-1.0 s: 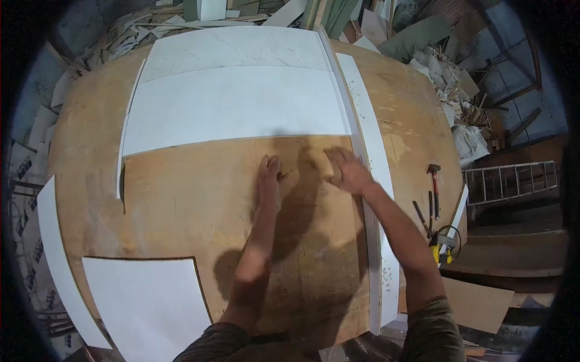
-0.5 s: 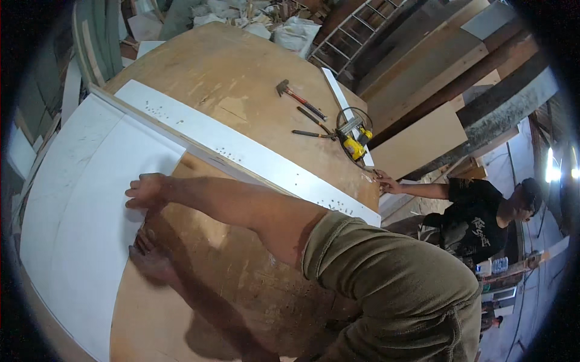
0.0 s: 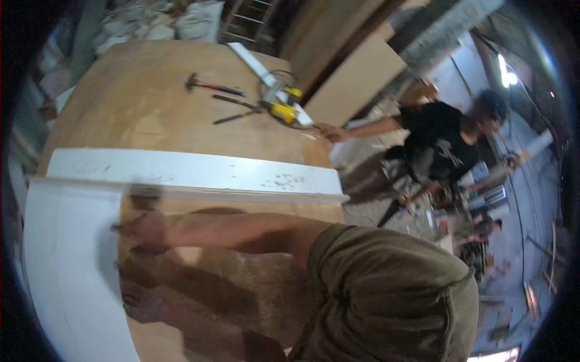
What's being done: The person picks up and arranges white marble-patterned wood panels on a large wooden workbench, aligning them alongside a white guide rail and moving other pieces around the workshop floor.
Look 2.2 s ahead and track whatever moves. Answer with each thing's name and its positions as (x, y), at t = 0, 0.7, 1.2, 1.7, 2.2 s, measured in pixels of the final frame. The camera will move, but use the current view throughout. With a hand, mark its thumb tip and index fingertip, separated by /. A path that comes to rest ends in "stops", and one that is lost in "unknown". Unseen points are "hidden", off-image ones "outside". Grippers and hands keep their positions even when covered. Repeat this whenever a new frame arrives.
large white marble-patterned panel: (80, 262) (68, 275) (61, 282) stops
left hand: (127, 285)/(125, 278) (158, 257)/(153, 261) (212, 266)/(189, 264) (294, 280)/(275, 279) (348, 277)/(338, 275)
right hand: (136, 249)/(120, 226) (306, 167)/(299, 150) (339, 194)/(328, 187) (349, 246)/(337, 239) (300, 148)/(288, 142)

